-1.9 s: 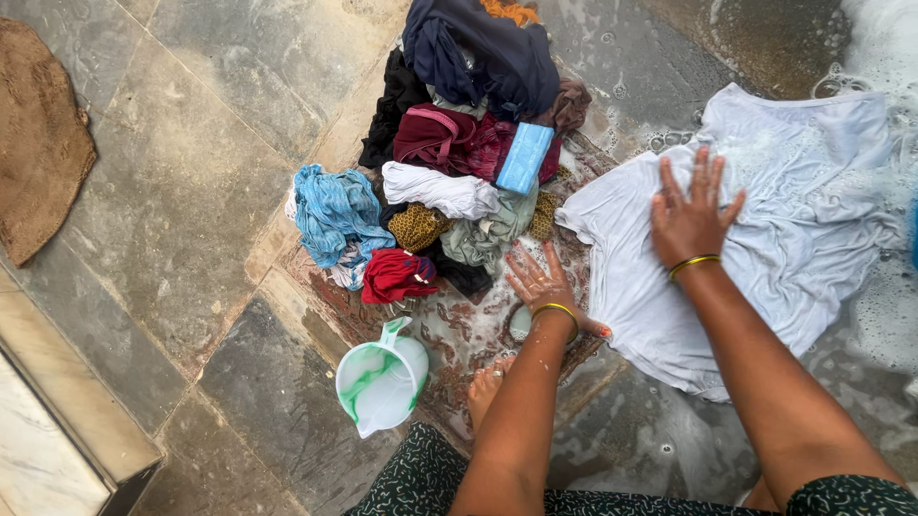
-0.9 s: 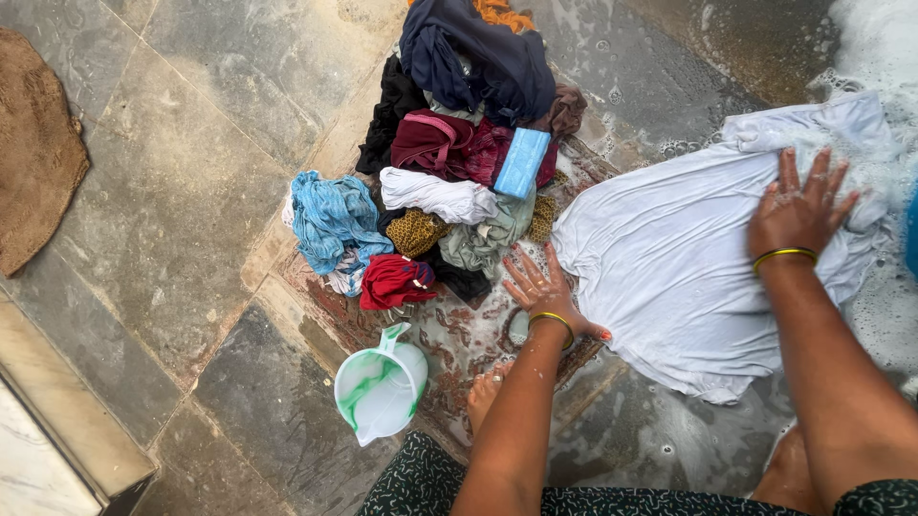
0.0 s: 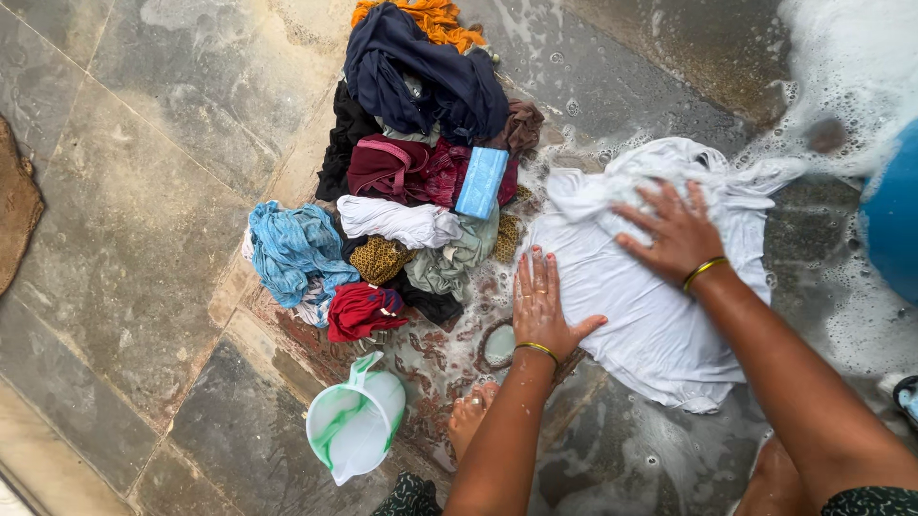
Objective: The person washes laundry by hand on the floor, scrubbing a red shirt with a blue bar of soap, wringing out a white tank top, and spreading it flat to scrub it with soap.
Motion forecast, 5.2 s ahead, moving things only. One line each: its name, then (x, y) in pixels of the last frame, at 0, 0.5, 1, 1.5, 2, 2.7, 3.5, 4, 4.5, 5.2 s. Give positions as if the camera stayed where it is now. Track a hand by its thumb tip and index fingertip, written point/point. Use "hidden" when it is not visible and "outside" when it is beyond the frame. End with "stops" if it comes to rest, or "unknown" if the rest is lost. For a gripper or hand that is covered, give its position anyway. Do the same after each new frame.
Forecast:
white tank top: (657, 272) (711, 230) (665, 248) (691, 254) (682, 258) (700, 252) (692, 210) (680, 221) (688, 221) (699, 224)
left hand: (608, 318)/(543, 250) (608, 350)/(550, 251) (602, 347)/(547, 246) (577, 347)/(551, 243) (597, 358)/(551, 254) (604, 352)/(548, 250) (573, 296)/(584, 286) (602, 344)/(542, 280) (585, 326)/(553, 273) (561, 295)/(535, 274)
right hand: (621, 240)/(614, 207) (568, 258)/(552, 226) (577, 296)/(574, 258) (592, 335)/(583, 298) (618, 296)/(627, 255) (668, 226)/(664, 186) (694, 240)/(710, 193) (666, 236)/(709, 191) (661, 222)/(698, 179) (564, 263)/(557, 224)

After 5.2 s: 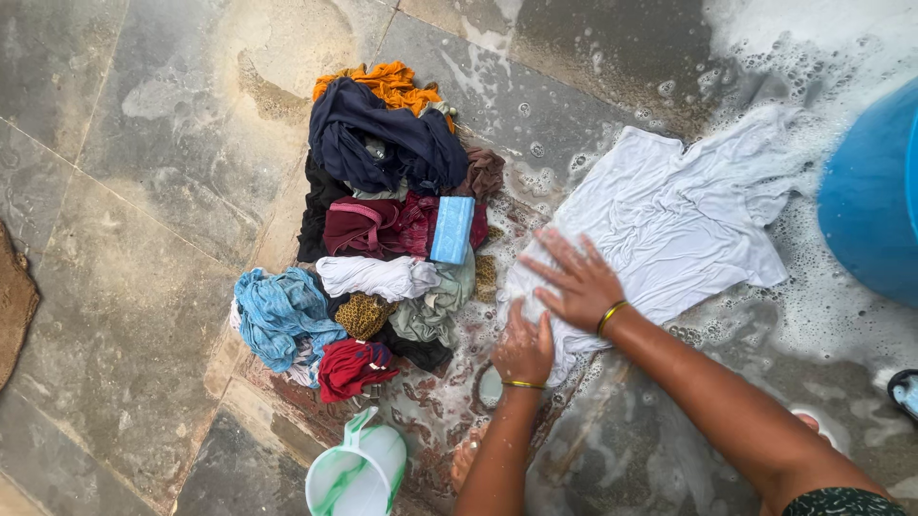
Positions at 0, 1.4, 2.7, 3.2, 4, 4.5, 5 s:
white tank top: (663, 229) (644, 247) (649, 205) (640, 221) (640, 226) (638, 216) (644, 214)
small worn blue soap bar: (908, 396) (908, 396) (598, 281) (569, 221) (580, 300) (554, 224) (529, 247)
left hand: (546, 314)/(518, 297) (622, 448)/(611, 433) (621, 408)/(533, 336) (618, 414)/(531, 344) (615, 424)/(536, 346) (611, 412)/(536, 348) (614, 413)/(520, 347)
right hand: (544, 282)/(531, 247) (841, 303)/(825, 307) (620, 290)/(609, 271) (588, 233)/(583, 218) (594, 306)/(586, 291) (566, 237)/(566, 221) (545, 249)/(536, 239)

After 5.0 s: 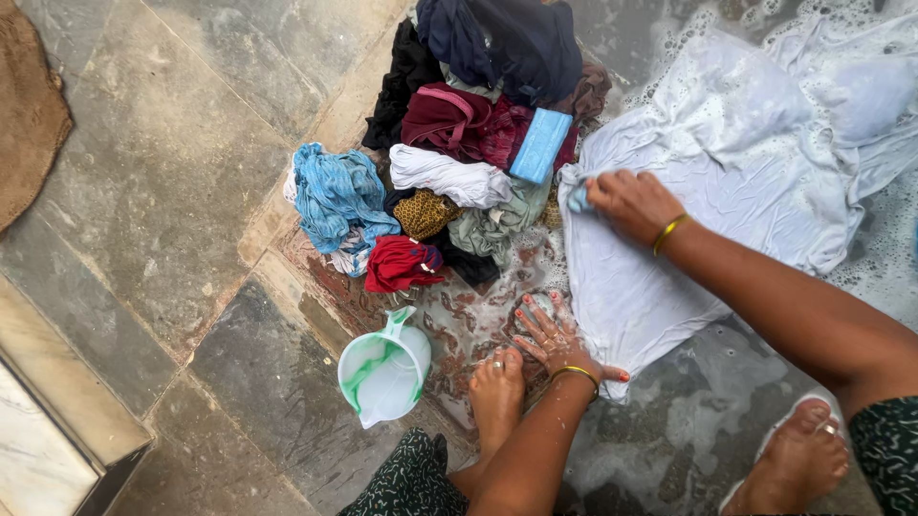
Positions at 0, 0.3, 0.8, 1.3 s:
white tank top: (724, 186) (729, 187) (735, 192) (744, 189)
small worn blue soap bar: (582, 198) (594, 282) (644, 278) (661, 201)
left hand: (629, 378)/(549, 296) (629, 382)/(549, 297) (611, 341)/(624, 324) (624, 333)/(628, 312)
right hand: (604, 202)/(596, 189) (605, 297)/(603, 268) (660, 291)/(657, 265) (662, 216)/(662, 217)

